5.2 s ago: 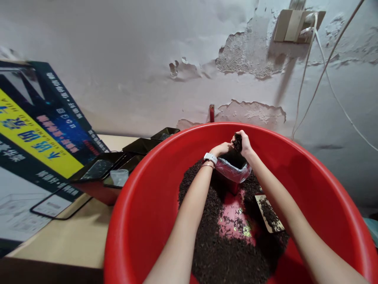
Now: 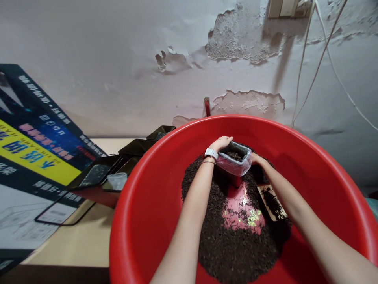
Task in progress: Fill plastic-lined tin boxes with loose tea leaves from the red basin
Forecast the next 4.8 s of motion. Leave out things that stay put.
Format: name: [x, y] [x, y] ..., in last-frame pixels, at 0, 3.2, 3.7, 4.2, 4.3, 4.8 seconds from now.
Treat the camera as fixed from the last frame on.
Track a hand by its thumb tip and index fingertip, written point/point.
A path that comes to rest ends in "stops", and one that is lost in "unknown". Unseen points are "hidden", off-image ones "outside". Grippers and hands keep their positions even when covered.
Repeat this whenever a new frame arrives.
left hand: [233, 138]/[232, 144] [219, 156]/[216, 148] [214, 158]/[211, 155] [224, 136]/[222, 137] [233, 148]/[233, 150] [221, 148]/[221, 144]
right hand: [243, 163]/[242, 154] [219, 144]/[223, 146] [220, 143]/[222, 146] [223, 145]/[225, 146] [231, 163]/[232, 159] [251, 142]/[249, 147]

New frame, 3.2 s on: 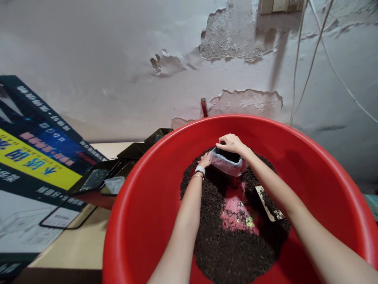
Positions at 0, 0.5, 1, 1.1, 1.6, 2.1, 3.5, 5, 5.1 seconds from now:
left hand: [217, 156]/[214, 148] [212, 158]/[210, 155] [220, 136]/[219, 137] [230, 149]/[230, 150] [218, 149]/[218, 145] [214, 173]/[210, 164] unknown
right hand: [216, 145]/[220, 147] [216, 143]/[219, 146] [219, 146]/[222, 146] [228, 163]/[229, 159] [247, 142]/[246, 147] [251, 180]/[247, 168] [249, 145]/[248, 138] [310, 195]/[287, 171] [311, 205]/[287, 181]

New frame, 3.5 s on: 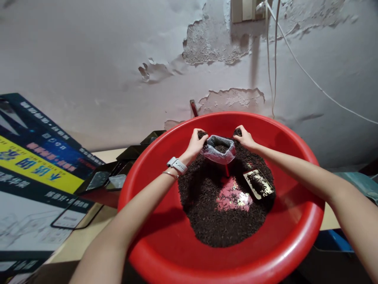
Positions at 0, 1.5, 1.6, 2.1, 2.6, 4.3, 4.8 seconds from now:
right hand: [234, 137]/[234, 131] [274, 166]/[259, 151] [277, 174]/[261, 160] [237, 151]/[237, 153] [237, 146]/[239, 150] [237, 144]/[239, 147] [236, 149]/[237, 149]

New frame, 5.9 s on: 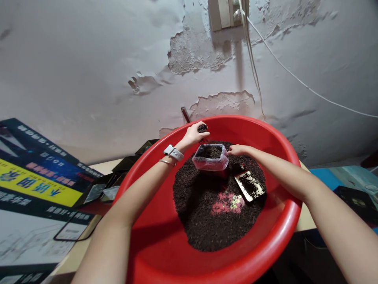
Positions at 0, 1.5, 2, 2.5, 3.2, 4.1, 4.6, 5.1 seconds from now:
left hand: [210, 134]/[208, 130] [216, 149]/[212, 141] [208, 153]/[209, 147] unknown
right hand: [251, 165]/[236, 150] [251, 166]/[240, 154] [252, 169]/[243, 157] [237, 150]/[235, 150] [239, 155]/[238, 154] [235, 172]/[233, 161] [227, 144]/[225, 140] [221, 141]/[224, 143]

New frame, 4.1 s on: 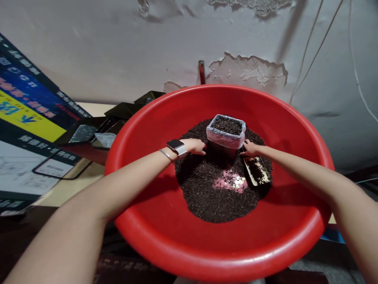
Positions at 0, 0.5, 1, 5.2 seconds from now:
clear plastic liner bag: [226, 133] [226, 133] [226, 133] [231, 117]
right hand: [241, 155]/[241, 143] [246, 124]/[244, 119] [242, 118]/[241, 121] [248, 115]/[243, 119]

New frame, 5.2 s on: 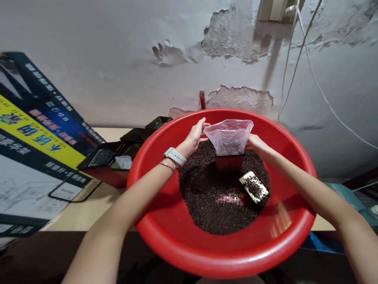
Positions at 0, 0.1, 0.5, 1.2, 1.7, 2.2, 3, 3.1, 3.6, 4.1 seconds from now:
clear plastic liner bag: [229, 137] [228, 137] [229, 136] [231, 143] [227, 144] [228, 143] [229, 146] stops
left hand: [205, 119]/[211, 125] [213, 118]/[214, 122] [212, 117]/[212, 120] [216, 155]/[216, 160] [216, 146]/[217, 147] [216, 147]/[217, 146] [216, 154]/[213, 156] stops
right hand: [242, 136]/[238, 138] [244, 129]/[241, 132] [251, 127]/[247, 129] [247, 160]/[247, 166] [239, 161]/[241, 165] [238, 160]/[238, 163] [245, 163]/[242, 165] stops

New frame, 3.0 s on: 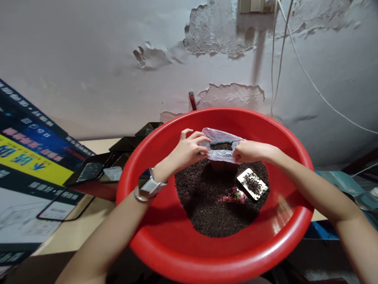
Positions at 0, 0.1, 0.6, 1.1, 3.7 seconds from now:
left hand: [209, 154]/[207, 157] [209, 154]/[207, 156] [208, 154]/[209, 156] [208, 153]/[210, 155] [232, 149]/[235, 154]

